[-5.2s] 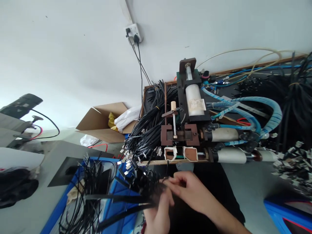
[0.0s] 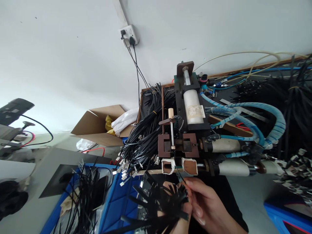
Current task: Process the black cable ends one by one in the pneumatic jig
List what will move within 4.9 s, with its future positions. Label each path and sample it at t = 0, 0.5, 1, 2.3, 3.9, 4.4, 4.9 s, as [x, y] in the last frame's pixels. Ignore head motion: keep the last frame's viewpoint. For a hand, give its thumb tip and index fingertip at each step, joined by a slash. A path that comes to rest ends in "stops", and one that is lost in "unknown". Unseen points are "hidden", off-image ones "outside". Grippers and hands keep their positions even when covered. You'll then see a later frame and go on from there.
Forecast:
bundle of black cables: [166, 205] [161, 201] [145, 214] [148, 202] [166, 199] [163, 197] [148, 207]
right hand: [185, 179]/[188, 199] [182, 177]/[184, 198] [171, 207]/[180, 220] [174, 206]/[181, 225] [180, 181]/[188, 188] [177, 180]/[189, 188] [168, 195]/[173, 200]

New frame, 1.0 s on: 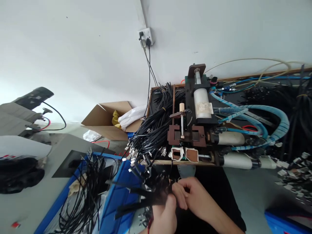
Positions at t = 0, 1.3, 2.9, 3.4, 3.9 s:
bundle of black cables: [154, 192] [159, 179] [172, 183] [171, 179] [156, 187]
left hand: [170, 193]/[180, 201] [178, 184]/[173, 178] [185, 184]/[181, 178] unknown
right hand: [176, 190]/[184, 202] [183, 181]/[187, 200] [187, 166]/[193, 175] [185, 165]/[194, 175] [175, 178]/[179, 184]

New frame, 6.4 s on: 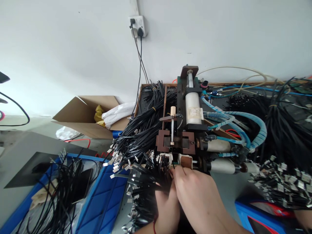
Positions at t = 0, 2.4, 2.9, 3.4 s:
bundle of black cables: [150, 185] [150, 199] [153, 195] [134, 203]

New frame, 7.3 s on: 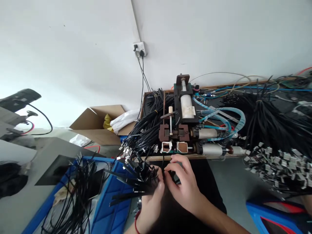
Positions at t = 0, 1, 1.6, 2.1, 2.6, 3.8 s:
bundle of black cables: [145, 182] [153, 166] [152, 164] [152, 163] [154, 161] [154, 164]
left hand: [161, 179]/[161, 177] [165, 165]/[163, 161] unknown

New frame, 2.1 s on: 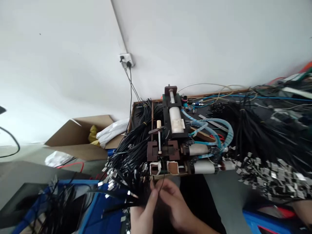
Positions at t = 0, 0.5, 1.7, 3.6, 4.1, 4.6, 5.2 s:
bundle of black cables: [138, 193] [140, 191] [141, 196] [158, 203] [159, 205] [142, 206] outside
right hand: [159, 192]/[158, 192] [159, 185]/[158, 186] [152, 206]/[154, 199] [162, 176]/[160, 187] [162, 176]/[160, 189] [161, 194]/[156, 204] outside

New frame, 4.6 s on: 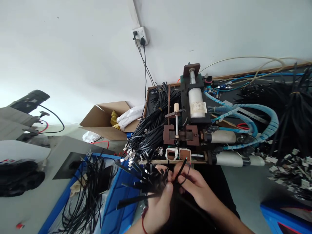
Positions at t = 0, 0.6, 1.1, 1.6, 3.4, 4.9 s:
bundle of black cables: [158, 183] [110, 201] outside outside [138, 218] [156, 186]
left hand: [168, 182]/[168, 179] [118, 182]/[117, 188] unknown
right hand: [177, 177]/[172, 184] outside outside/[88, 224] unknown

